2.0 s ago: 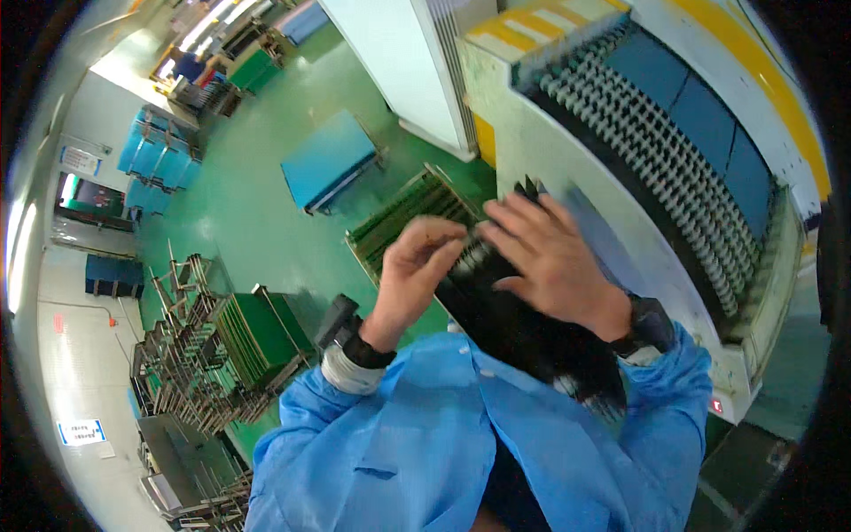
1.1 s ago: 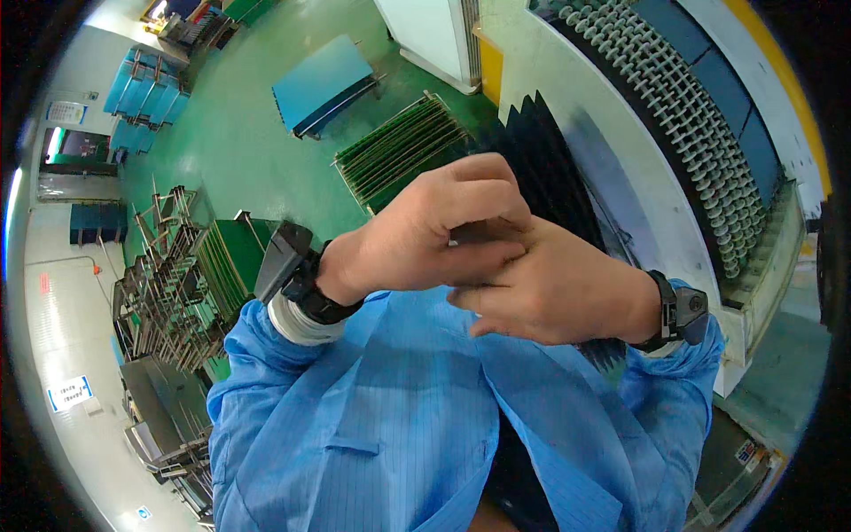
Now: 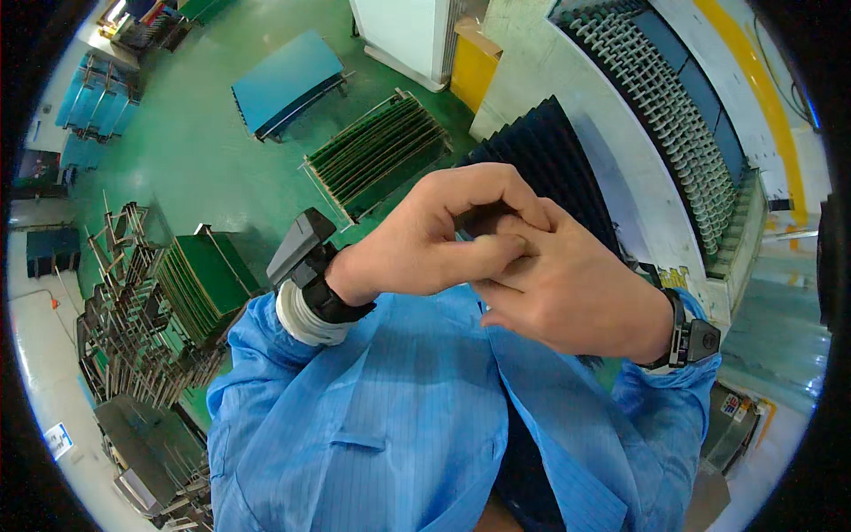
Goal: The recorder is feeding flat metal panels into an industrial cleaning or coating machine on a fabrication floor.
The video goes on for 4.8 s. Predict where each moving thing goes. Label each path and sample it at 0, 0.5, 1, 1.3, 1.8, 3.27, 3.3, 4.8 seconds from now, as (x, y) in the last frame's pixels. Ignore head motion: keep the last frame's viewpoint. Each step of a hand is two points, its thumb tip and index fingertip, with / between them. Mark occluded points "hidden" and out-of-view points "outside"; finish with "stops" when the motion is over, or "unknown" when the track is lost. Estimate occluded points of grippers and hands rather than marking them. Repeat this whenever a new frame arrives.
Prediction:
left hand: (514, 252)/(535, 232) (501, 245)/(528, 225) (505, 239)/(537, 220) (497, 226)/(528, 208) (463, 192)/(499, 166) (441, 274)/(424, 240) (438, 272)/(422, 239) (406, 195)/(406, 176)
right hand: (501, 319)/(512, 288) (493, 305)/(506, 286) (495, 303)/(504, 279) (499, 299)/(505, 276) (500, 270)/(491, 240) (465, 294)/(456, 273) (464, 293)/(453, 270) (443, 260)/(434, 232)

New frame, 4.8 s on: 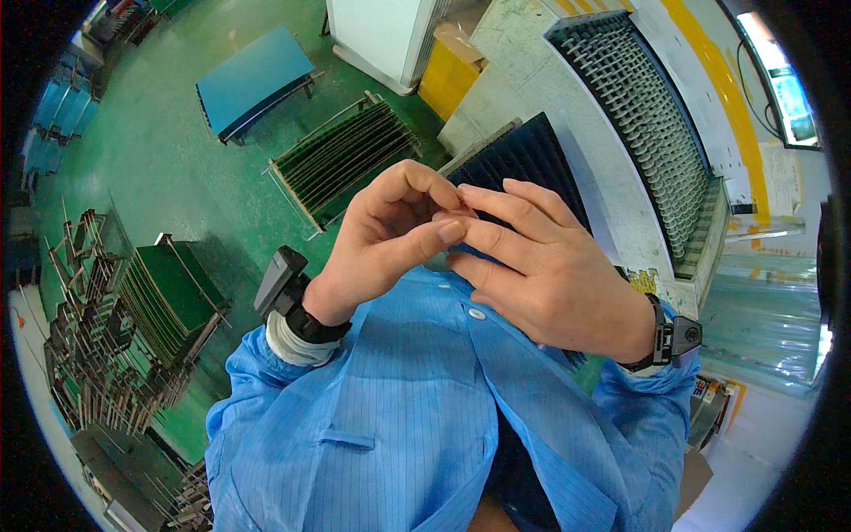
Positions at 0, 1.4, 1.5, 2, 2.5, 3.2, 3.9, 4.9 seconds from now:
left hand: (454, 226)/(452, 206) (506, 247)/(529, 231) (503, 251)/(526, 231) (507, 249)/(535, 228) (511, 240)/(528, 230) (504, 245)/(529, 225) (501, 247)/(530, 229) (337, 217)/(341, 218)
right hand: (490, 290)/(479, 263) (500, 307)/(504, 289) (505, 317)/(503, 300) (502, 305)/(507, 288) (497, 301)/(501, 285) (503, 304)/(505, 287) (501, 307)/(508, 290) (589, 217)/(586, 225)

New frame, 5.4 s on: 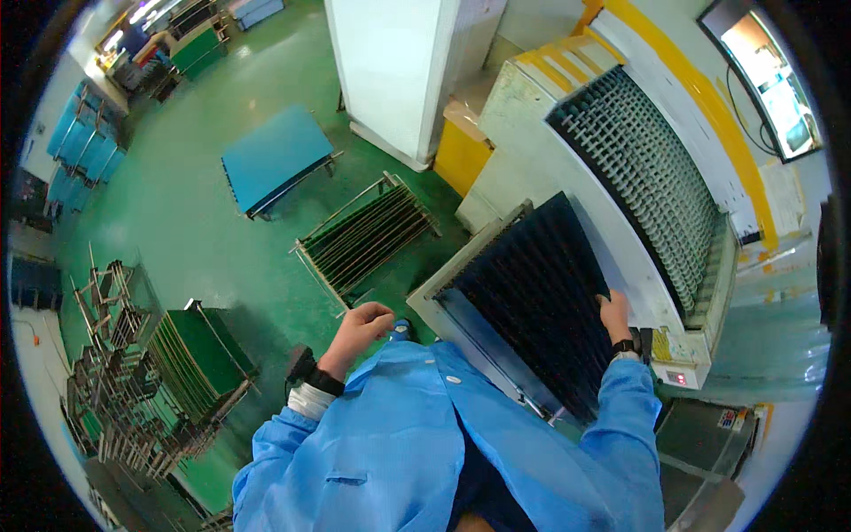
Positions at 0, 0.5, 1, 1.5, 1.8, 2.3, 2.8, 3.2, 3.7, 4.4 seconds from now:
blue flat metal panel: (588, 273) (648, 266) (731, 231) (678, 190) (670, 178) (670, 174) (669, 160) stops
left hand: (391, 317)/(393, 317) (386, 317)/(384, 321) (366, 319)/(366, 321) (345, 347)/(343, 348) (346, 363)/(345, 363) (362, 365)/(359, 370) (368, 389)/(369, 390) (375, 379)/(376, 381) (372, 362)/(374, 363) (362, 374)/(363, 374)
right hand: (598, 297)/(603, 296) (703, 323)/(705, 320) (738, 328)/(738, 322) (672, 224)/(672, 225) (661, 209)/(653, 211) (646, 200)/(657, 191) (649, 186)/(649, 168) (647, 189)/(650, 178) (593, 296)/(591, 288) (595, 290)/(596, 300)

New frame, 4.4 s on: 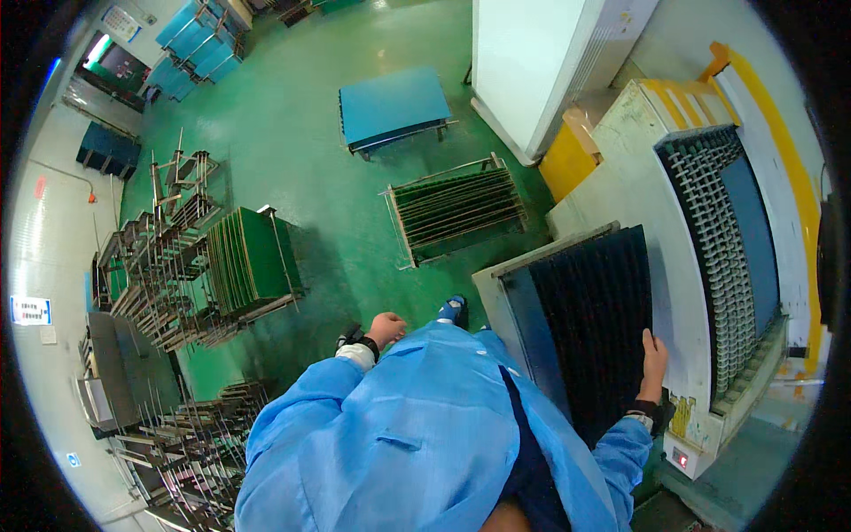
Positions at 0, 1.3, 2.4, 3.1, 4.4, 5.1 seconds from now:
blue flat metal panel: (641, 299) (642, 311) (793, 324) (758, 300) (748, 266) (748, 266)
left hand: (404, 324)/(404, 325) (402, 317)/(402, 320) (429, 297)/(429, 299) (417, 301)/(413, 303) (436, 300)/(434, 305) (433, 301)/(432, 306)
right hand: (648, 332)/(644, 343) (645, 345)/(651, 348) (750, 415)/(746, 408) (690, 317)/(684, 312) (677, 311)/(667, 312) (639, 337)/(638, 349)

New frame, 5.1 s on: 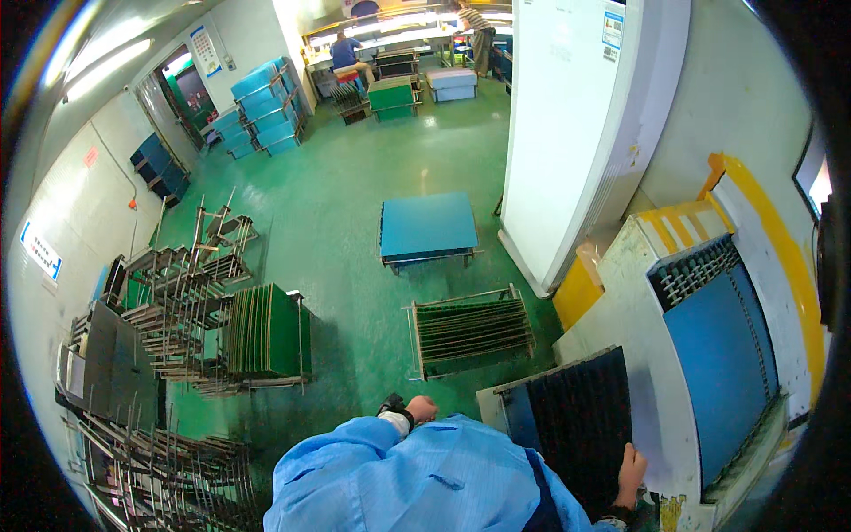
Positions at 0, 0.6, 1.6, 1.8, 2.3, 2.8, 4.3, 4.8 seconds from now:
left hand: (436, 409)/(434, 414) (424, 414)/(423, 417) (413, 405)/(412, 407) (415, 404)/(413, 407) (417, 403)/(415, 404) (414, 404)/(413, 405) (471, 353)/(470, 358) (569, 398)/(584, 385)
right hand: (629, 446)/(628, 458) (638, 443)/(641, 448) (638, 456)/(639, 459) (639, 455)/(641, 459) (639, 454)/(641, 455) (634, 453)/(637, 454) (620, 432)/(644, 410) (539, 464)/(553, 433)

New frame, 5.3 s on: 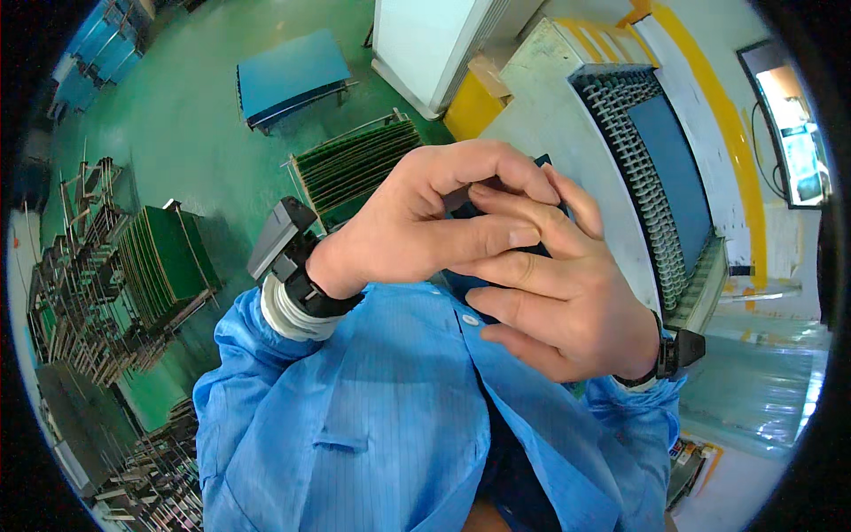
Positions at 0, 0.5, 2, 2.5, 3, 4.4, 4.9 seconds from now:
left hand: (521, 236)/(544, 200) (496, 215)/(521, 166) (469, 255)/(485, 219) (475, 235)/(462, 231) (474, 214)/(450, 255) (481, 251)/(493, 230) (475, 255)/(500, 227)
right hand: (496, 334)/(489, 298) (470, 325)/(468, 277) (450, 370)/(448, 341) (439, 347)/(444, 328) (429, 352)/(435, 332) (461, 333)/(472, 308) (471, 333)/(454, 302)

